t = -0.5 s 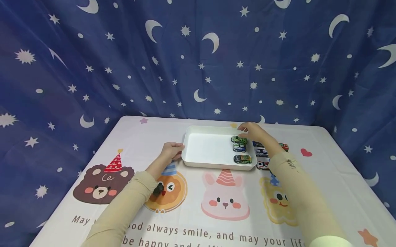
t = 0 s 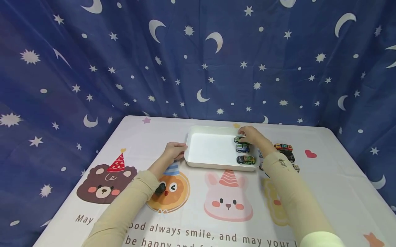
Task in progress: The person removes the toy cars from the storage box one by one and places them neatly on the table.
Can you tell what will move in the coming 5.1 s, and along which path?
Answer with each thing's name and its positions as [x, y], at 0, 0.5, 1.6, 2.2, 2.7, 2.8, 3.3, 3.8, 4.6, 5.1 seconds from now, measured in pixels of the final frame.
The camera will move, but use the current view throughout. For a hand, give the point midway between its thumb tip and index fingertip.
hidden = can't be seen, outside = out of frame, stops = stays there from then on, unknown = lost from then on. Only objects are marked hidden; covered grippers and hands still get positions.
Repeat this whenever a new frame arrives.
green toy car: [241, 139] [241, 140] [240, 135] [241, 137] [245, 139] [246, 139] [250, 142] [259, 144] [283, 148] [296, 151]
right hand: [238, 138] [240, 141] [238, 136] [239, 137] [242, 139] [243, 139] [247, 142] [255, 143] [278, 148] [292, 151]

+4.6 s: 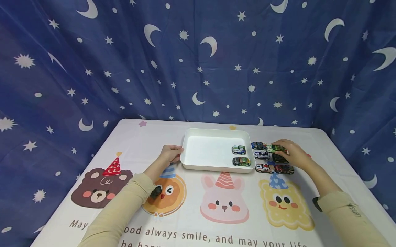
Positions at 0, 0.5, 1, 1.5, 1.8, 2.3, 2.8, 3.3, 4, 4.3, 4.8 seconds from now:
green toy car: [277, 149] [290, 151] [298, 149] stops
right hand: [273, 149] [287, 151] [295, 149] [297, 149] [296, 151] [296, 150] [287, 146] [276, 144] [256, 144] [251, 144] [240, 147]

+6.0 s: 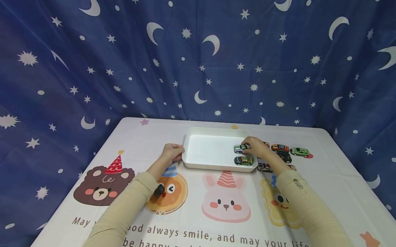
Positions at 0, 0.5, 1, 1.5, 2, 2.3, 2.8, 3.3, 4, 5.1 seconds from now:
white and blue toy car: [241, 149] [240, 149] [241, 149] [242, 148] [249, 149] [253, 148] [262, 149] [273, 151] [287, 153] [304, 158]
right hand: [241, 149] [241, 149] [240, 148] [240, 148] [246, 149] [250, 149] [261, 149] [272, 150] [286, 152] [304, 158]

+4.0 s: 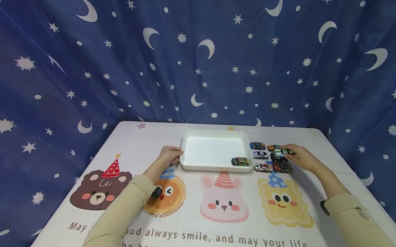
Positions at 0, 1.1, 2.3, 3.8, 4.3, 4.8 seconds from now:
white and blue toy car: [283, 152] [299, 157] [296, 160] hidden [296, 160] [296, 160]
right hand: [281, 152] [299, 157] [296, 159] [280, 149] [255, 147] [238, 153]

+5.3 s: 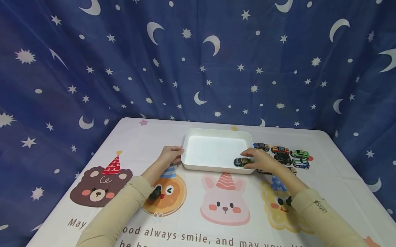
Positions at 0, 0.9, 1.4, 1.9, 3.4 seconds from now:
black and green toy car: [243, 163] [243, 160] [267, 161] [290, 168] [307, 173]
right hand: [242, 161] [244, 161] [265, 162] [292, 168] [309, 174]

